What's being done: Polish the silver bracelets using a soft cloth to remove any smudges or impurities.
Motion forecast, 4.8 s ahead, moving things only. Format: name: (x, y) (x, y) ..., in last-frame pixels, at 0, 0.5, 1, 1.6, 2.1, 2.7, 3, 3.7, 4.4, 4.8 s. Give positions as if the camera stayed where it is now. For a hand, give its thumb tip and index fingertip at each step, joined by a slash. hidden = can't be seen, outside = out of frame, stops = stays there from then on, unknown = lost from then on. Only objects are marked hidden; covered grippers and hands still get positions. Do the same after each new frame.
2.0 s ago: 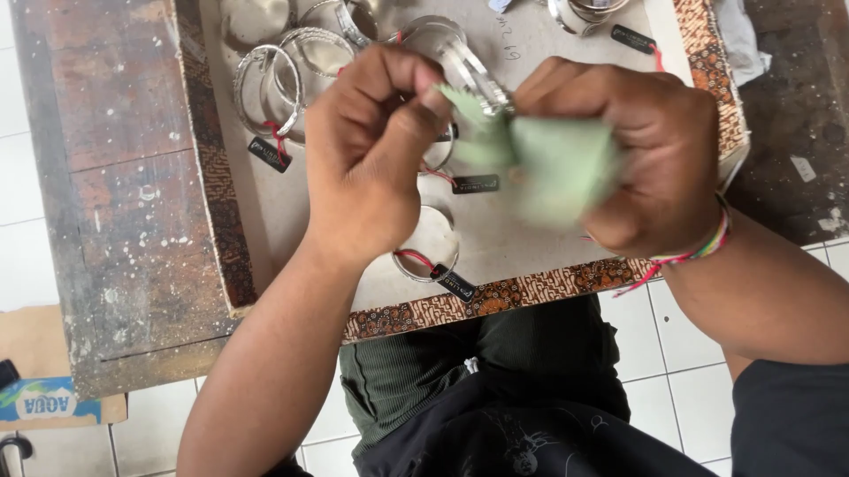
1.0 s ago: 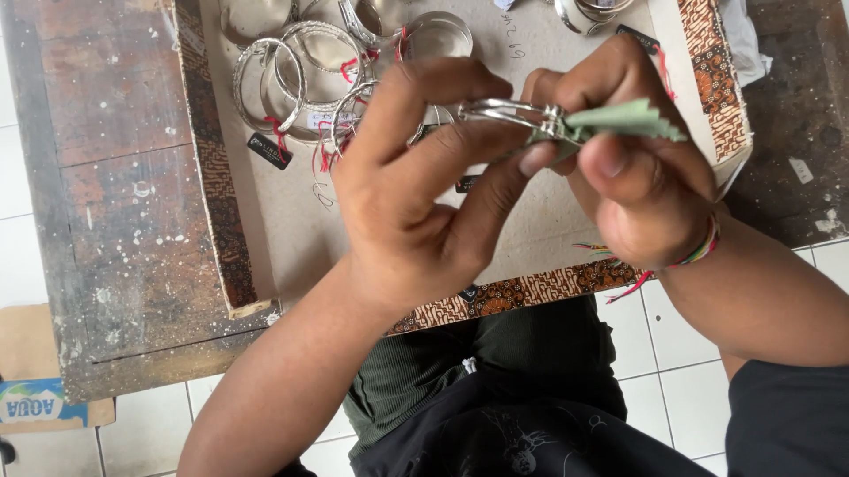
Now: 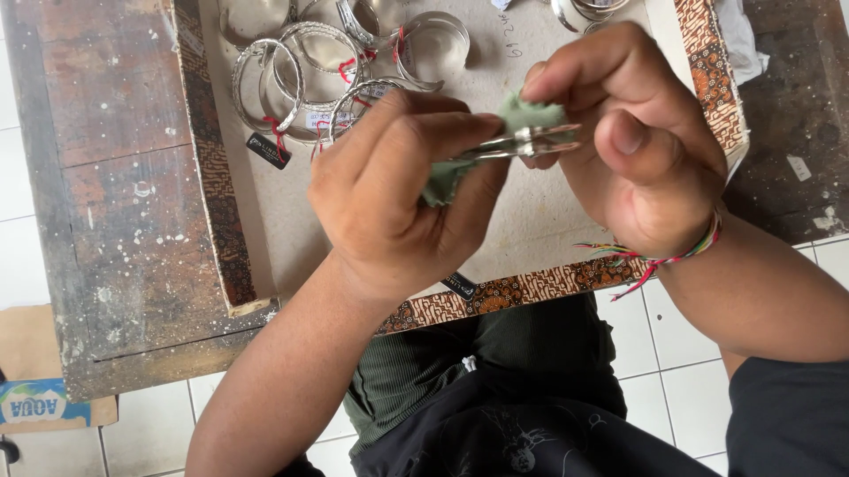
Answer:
green polishing cloth: (491, 139) (501, 117) (512, 174) (494, 160) (500, 172) (518, 132) (496, 128) (504, 128) (506, 109) (500, 121)
multi-band silver bracelet with beaded clasp: (520, 142) (494, 101) (472, 146) (453, 127) (458, 140) (472, 147) (464, 142) (449, 132) (466, 155) (450, 162)
left hand: (504, 125)/(484, 122) (506, 140)/(498, 136) (500, 204)/(491, 166) (490, 138)/(467, 145) (493, 146)/(494, 152) (507, 145)/(489, 158) (509, 160)/(475, 155) (468, 127)/(443, 129) (485, 120)/(455, 121) (452, 128)/(438, 137)
right hand: (612, 128)/(549, 84) (548, 136)/(541, 71) (537, 124)/(534, 114) (505, 118)/(492, 108) (507, 138)/(494, 133) (588, 64)/(575, 54) (515, 119)/(522, 113) (495, 163)/(488, 105) (501, 145)/(509, 116) (472, 135)/(497, 138)

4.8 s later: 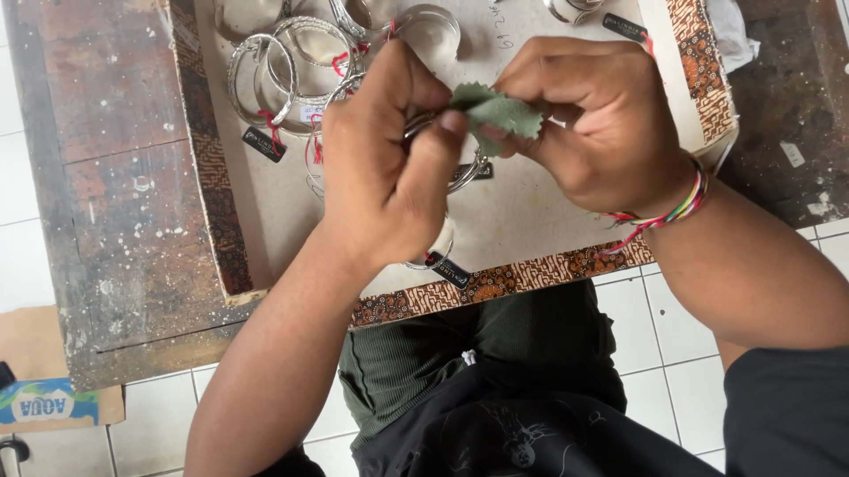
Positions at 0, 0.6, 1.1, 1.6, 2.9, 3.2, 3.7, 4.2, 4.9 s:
green polishing cloth: (494, 111) (475, 139) (469, 108) (484, 131) (485, 190) (497, 148) (491, 144) (479, 196) (517, 162)
multi-band silver bracelet with beaded clasp: (444, 152) (424, 148) (435, 152) (442, 171) (416, 164) (443, 178) (444, 175) (430, 165) (467, 173)
left hand: (446, 119)/(431, 128) (377, 92)/(402, 88) (430, 81)/(415, 73) (447, 109)/(435, 99) (407, 91)/(385, 88) (444, 110)/(424, 95) (447, 120)/(436, 100) (419, 75)/(390, 82) (482, 125)/(464, 109)
right hand: (466, 127)/(491, 128) (481, 159)/(488, 130) (448, 90)/(454, 84) (469, 126)/(469, 116) (501, 223)/(519, 205) (509, 153)/(517, 136) (496, 142)/(499, 133) (506, 220)/(503, 218) (513, 146)/(512, 146)

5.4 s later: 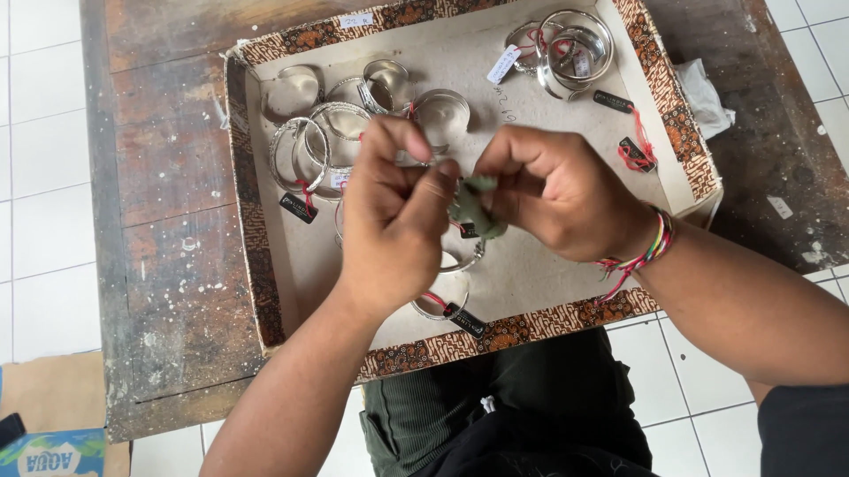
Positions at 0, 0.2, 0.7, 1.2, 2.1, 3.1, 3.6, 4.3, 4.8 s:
green polishing cloth: (475, 207) (479, 216) (477, 249) (486, 222) (655, 98) (461, 168) (461, 173) (464, 248) (463, 261)
multi-band silver bracelet with beaded clasp: (448, 228) (454, 235) (433, 229) (439, 230) (389, 189) (445, 181) (462, 169) (493, 196) (498, 204)
left hand: (451, 163)/(427, 160) (459, 165)/(435, 164) (418, 153)/(381, 168) (430, 155)/(404, 156) (347, 115)/(320, 127) (430, 146)/(415, 115) (437, 147)/(443, 162) (478, 204)/(429, 235) (495, 213)/(471, 241)
right hand: (477, 197)/(487, 199) (482, 191)/(464, 192) (483, 252)/(493, 250) (485, 209)/(486, 216) (730, 44)/(689, 24) (486, 180)/(482, 130) (505, 157)/(491, 88) (521, 186)/(506, 188) (516, 190)/(519, 180)

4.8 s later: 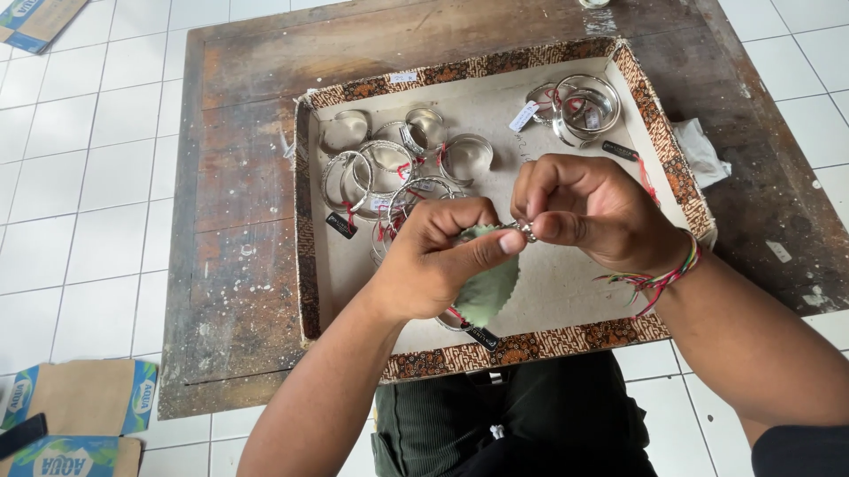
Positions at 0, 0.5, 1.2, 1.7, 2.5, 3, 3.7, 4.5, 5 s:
green polishing cloth: (487, 278) (519, 275) (493, 273) (500, 271) (476, 194) (471, 234) (458, 180) (513, 166) (515, 159)
multi-band silver bracelet with beaded clasp: (520, 231) (530, 208) (514, 221) (508, 215) (556, 112) (578, 108) (570, 106) stops
left hand: (517, 237)/(494, 261) (524, 248)/(522, 265) (513, 238)/(502, 246) (498, 235)/(504, 232) (463, 169)/(457, 189) (459, 184)/(452, 195) (429, 173)/(432, 157) (397, 143)/(404, 144) (336, 173)/(360, 170)
right hand: (537, 220)/(539, 212) (564, 174)/(548, 189) (525, 218)/(534, 217) (535, 211)/(527, 203) (574, 125)/(571, 125) (590, 134)/(585, 130) (560, 115)/(576, 110) (506, 163)/(520, 159) (514, 156)/(532, 155)

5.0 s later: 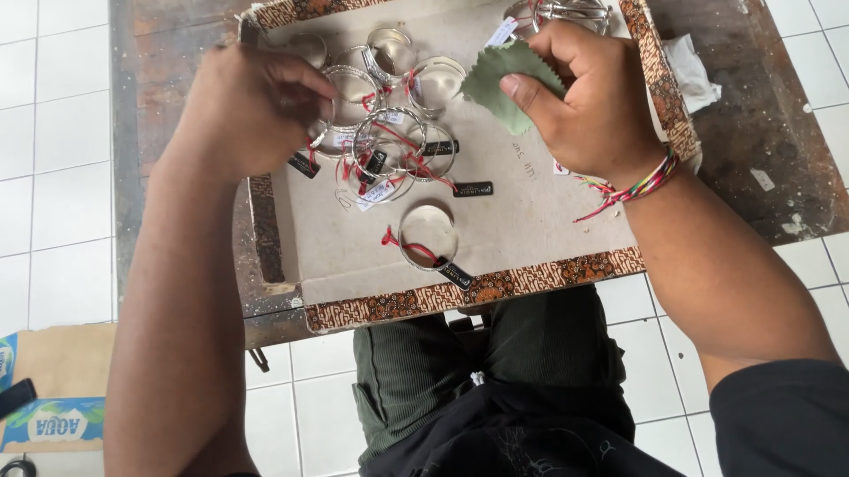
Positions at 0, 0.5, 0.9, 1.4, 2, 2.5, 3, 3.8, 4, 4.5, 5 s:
green polishing cloth: (508, 82) (497, 104) (501, 103) (500, 105) (500, 106) (498, 107) (499, 108) (466, 184) (464, 162) (516, 129) (513, 95)
interlocking silver bangles with red string: (391, 140) (391, 140) (391, 140) (391, 140) (391, 140) (391, 140) (391, 140) (424, 130) (432, 126) (390, 129) (412, 92)
engraved silver bangle with white label: (348, 98) hidden hidden hidden (367, 124) (371, 123) stops
braided silver bracelet: hidden hidden hidden hidden hidden hidden hidden (432, 163) (424, 167) (448, 196) (415, 142)
plain silver cuff bracelet: hidden hidden hidden hidden hidden hidden hidden (434, 147) (448, 128) (481, 128) (478, 86)
left hand: (308, 102)/(334, 98) (343, 129)/(376, 98) (336, 120)/(378, 93) (346, 151)/(345, 138) (347, 114)/(349, 105) (393, 171)/(417, 166) (391, 201)/(392, 215) (397, 125)/(401, 138) (402, 140)/(404, 146) (379, 127)/(384, 133) (370, 123)/(373, 120)
right hand: (507, 79)/(527, 76) (499, 102)/(512, 99) (502, 98)/(512, 96) (503, 103)/(516, 100) (503, 103)/(513, 99) (503, 104)/(513, 101) (502, 104)/(512, 103) (467, 189)/(450, 185) (474, 163)/(464, 153) (507, 143)/(506, 120) (513, 86)/(500, 57)

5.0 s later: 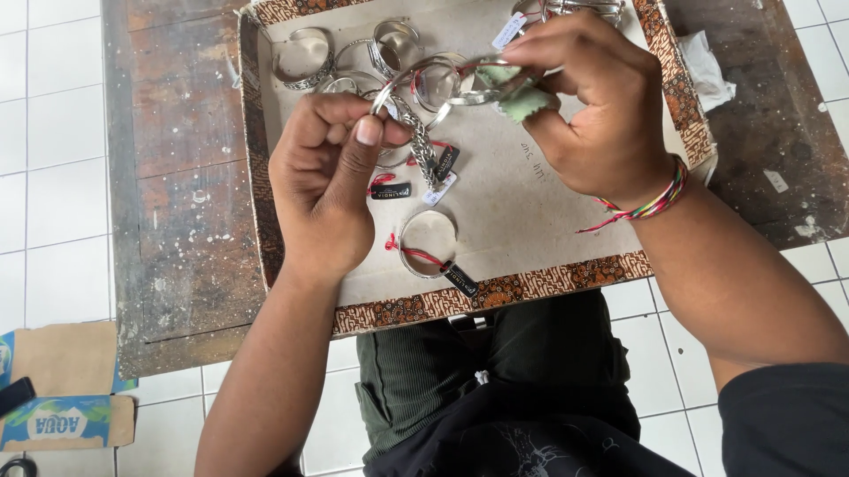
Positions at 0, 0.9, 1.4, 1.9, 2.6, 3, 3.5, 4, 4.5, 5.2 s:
green polishing cloth: (520, 93) (479, 186) (511, 168) (528, 165) (528, 162) (515, 170) (497, 204) (503, 199) (495, 215) (497, 179)
interlocking silver bangles with red string: (418, 93) (427, 100) (438, 96) (422, 89) (411, 88) (434, 100) (475, 133) (463, 131) (464, 145) (434, 157)
braided silver bracelet: (419, 143) (446, 169) (485, 115) (464, 164) (480, 179) stops
plain silver cuff bracelet: (484, 83) (575, 37) stops
left hand: (373, 123)/(375, 120) (369, 123)/(375, 110) (391, 137)/(394, 133) (371, 127)/(380, 127) (353, 125)/(356, 115) (395, 151)/(396, 141) (471, 191)/(472, 178) (435, 174)/(426, 178) (473, 199)/(428, 135) (402, 154)/(389, 124)
right hand: (520, 83)/(508, 53) (456, 150)/(443, 130) (486, 94)/(477, 96) (489, 99)/(495, 128) (528, 108)/(504, 120) (512, 118)/(502, 115) (486, 169)/(472, 153) (499, 165)/(488, 163) (466, 187)/(478, 193) (489, 144)/(493, 146)

